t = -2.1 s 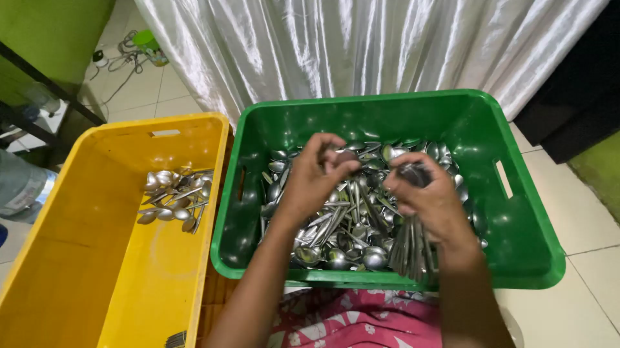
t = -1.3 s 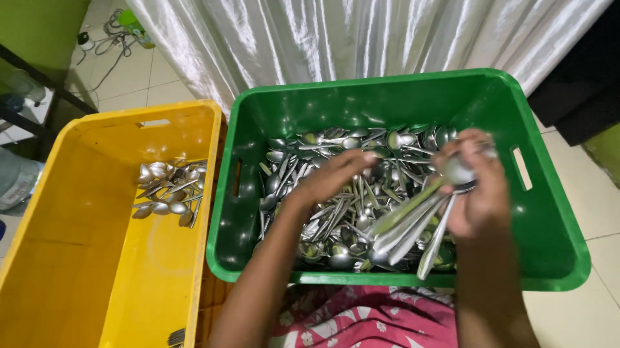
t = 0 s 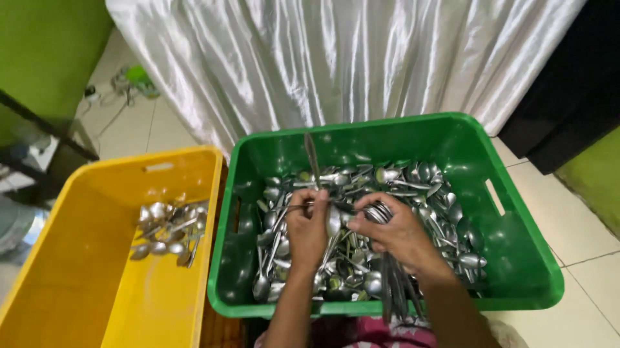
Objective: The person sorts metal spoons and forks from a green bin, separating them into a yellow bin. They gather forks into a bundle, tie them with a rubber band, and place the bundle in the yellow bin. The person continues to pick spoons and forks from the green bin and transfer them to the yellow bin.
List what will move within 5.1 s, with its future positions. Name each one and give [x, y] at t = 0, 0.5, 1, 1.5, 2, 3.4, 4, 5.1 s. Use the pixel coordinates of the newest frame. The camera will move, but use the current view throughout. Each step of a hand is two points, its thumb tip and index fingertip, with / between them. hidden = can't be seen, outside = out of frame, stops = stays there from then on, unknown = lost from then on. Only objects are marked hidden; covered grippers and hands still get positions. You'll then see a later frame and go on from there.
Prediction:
bundle of metal spoons: [392, 256] [375, 255] [380, 246] [414, 224] [385, 240] [448, 234] [395, 228] [412, 221]
metal spoon: [318, 184] [282, 208] [286, 209] [293, 209] [341, 220] hidden hidden hidden
metal spoon: [315, 205] [301, 221] hidden hidden hidden hidden hidden hidden
metal spoon: hidden hidden hidden hidden hidden [314, 185] [366, 210] hidden
left hand: [327, 192]/[324, 196] [282, 210]/[291, 212] [288, 205]/[292, 211] [301, 208]/[301, 215] [347, 210]/[349, 217] [306, 200]/[306, 191] [343, 226]/[343, 223] [328, 226]/[343, 236]
right hand: [353, 225]/[359, 206] [350, 209]/[353, 201] [356, 215]/[362, 208] [449, 183]/[456, 168] [373, 204]/[391, 187] [461, 181]/[465, 169] [396, 190]/[405, 173] [430, 179]/[434, 168]

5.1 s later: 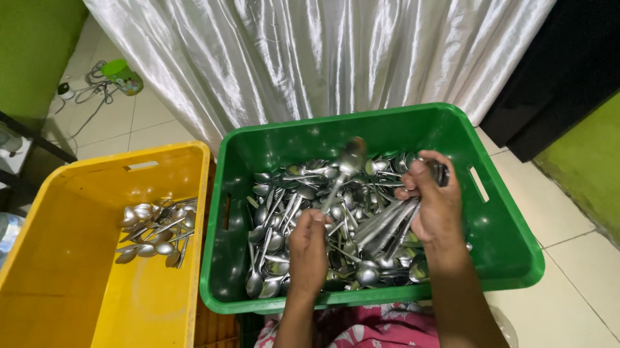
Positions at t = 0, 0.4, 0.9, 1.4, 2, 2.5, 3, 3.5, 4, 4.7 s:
bundle of metal spoons: [402, 208] [401, 209] [439, 207] [439, 215] [409, 226] [434, 218] [436, 219] [416, 213] [443, 196] [454, 214]
metal spoon: hidden hidden hidden [285, 187] [379, 171] hidden hidden hidden hidden hidden
left hand: [319, 216]/[333, 225] [324, 215]/[332, 218] [317, 237]/[318, 228] [296, 189]/[298, 184] [374, 149]/[387, 174] [329, 221]/[325, 212] [319, 234]/[322, 219] [383, 189]/[396, 186] [342, 212]/[357, 199] [337, 246]/[340, 234]
right hand: [419, 165]/[422, 154] [418, 173]/[430, 156] [462, 172]/[472, 156] [451, 167]/[454, 152] [386, 196]/[393, 180] [435, 173]/[436, 159] [441, 169]/[447, 159] [433, 164]/[435, 165] [467, 172]/[478, 158] [471, 177]/[474, 160]

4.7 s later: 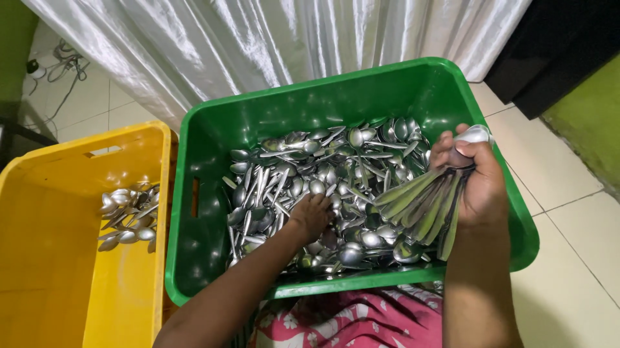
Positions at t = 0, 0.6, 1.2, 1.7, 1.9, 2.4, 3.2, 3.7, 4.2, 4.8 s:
bundle of metal spoons: [441, 191] [402, 192] [456, 182] [450, 188] [424, 195] [450, 172] [437, 177] [458, 171] [497, 168] [470, 182]
metal spoon: hidden hidden hidden [332, 165] [353, 148] hidden hidden hidden hidden hidden
left hand: [322, 225]/[326, 212] [386, 179]/[387, 183] [360, 182]/[337, 193] [292, 159]/[300, 175] [300, 167]/[312, 170] [344, 167]/[341, 171] [337, 145]/[339, 155] [376, 147]/[373, 165] [374, 157]/[352, 184] [326, 167]/[322, 182]
right hand: [461, 148]/[465, 127] [395, 150]/[415, 128] [486, 144]/[503, 118] [470, 134]/[474, 124] [436, 133]/[447, 130] [492, 139]/[501, 119] [457, 119]/[477, 123] [513, 134]/[524, 116] [558, 131]/[564, 126] [527, 125]/[528, 123]

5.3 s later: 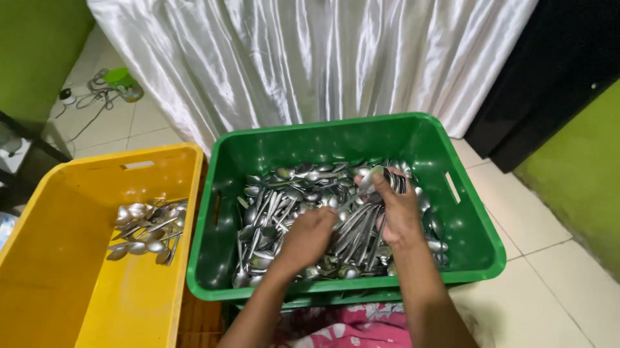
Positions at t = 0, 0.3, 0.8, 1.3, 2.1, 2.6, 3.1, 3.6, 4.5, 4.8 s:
bundle of metal spoons: [368, 217] [372, 216] [344, 232] [316, 207] [299, 227] [310, 220] [312, 212] [314, 212] [316, 209] [323, 211]
left hand: [330, 217]/[340, 228] [332, 220]/[336, 227] [377, 261]/[345, 193] [322, 197]/[333, 219] [302, 214]/[320, 218] [313, 213]/[318, 209] [314, 206]/[315, 215] [320, 210]/[318, 212] [315, 208]/[306, 202] [317, 203]/[321, 213]
right hand: [377, 175]/[387, 170] [377, 180]/[390, 171] [387, 196]/[372, 204] [334, 227]/[326, 205] [310, 238]/[295, 235] [319, 224]/[301, 225] [322, 223]/[307, 220] [324, 224]/[311, 221] [325, 223]/[314, 216] [327, 222]/[317, 219]

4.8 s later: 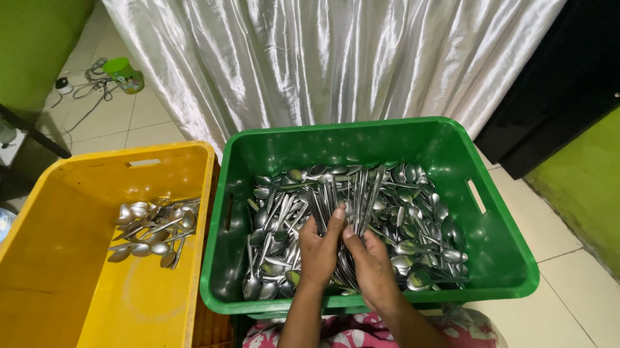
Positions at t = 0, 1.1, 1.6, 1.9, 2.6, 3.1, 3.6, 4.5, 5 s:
bundle of metal spoons: [344, 222] [330, 228] [329, 233] [329, 234] [325, 246] [332, 236] [332, 236] stops
left hand: [339, 215]/[341, 224] [336, 217]/[338, 223] [338, 222]/[337, 220] [341, 223]/[338, 222] [337, 226]/[331, 231] [322, 215]/[330, 221] [328, 219]/[328, 224] [329, 224]/[325, 216] [326, 219]/[326, 217]
right hand: [348, 234]/[336, 230] [346, 239]/[326, 249] [345, 243]/[334, 239] [345, 243]/[328, 240] [328, 270]/[315, 257] [337, 254]/[323, 252] [339, 250]/[327, 254] [343, 245]/[327, 246] [336, 242]/[327, 243]

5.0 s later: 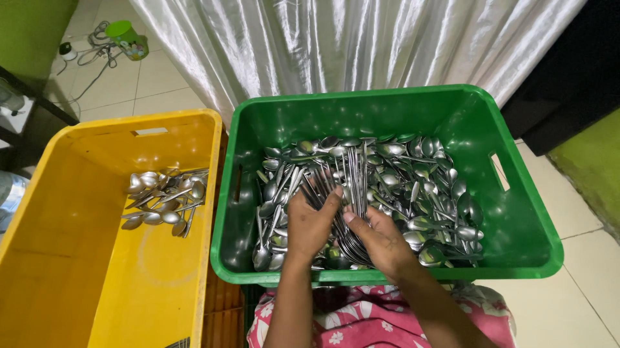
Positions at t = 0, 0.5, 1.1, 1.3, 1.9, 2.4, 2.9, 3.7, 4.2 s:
bundle of metal spoons: [347, 203] [341, 208] [359, 198] [360, 198] [359, 197] [361, 196] [358, 196] stops
left hand: [337, 189]/[337, 186] [330, 183]/[331, 179] [340, 199]/[339, 187] [339, 198]/[338, 186] [338, 199]/[339, 188] [344, 199]/[342, 183] [345, 207]/[340, 187] [343, 202]/[342, 187] [341, 198]/[342, 195]
right hand: [347, 213]/[337, 214] [337, 226]/[331, 228] [355, 208]/[350, 216] [357, 209]/[353, 216] [352, 211]/[348, 214] [360, 208]/[352, 215] stops

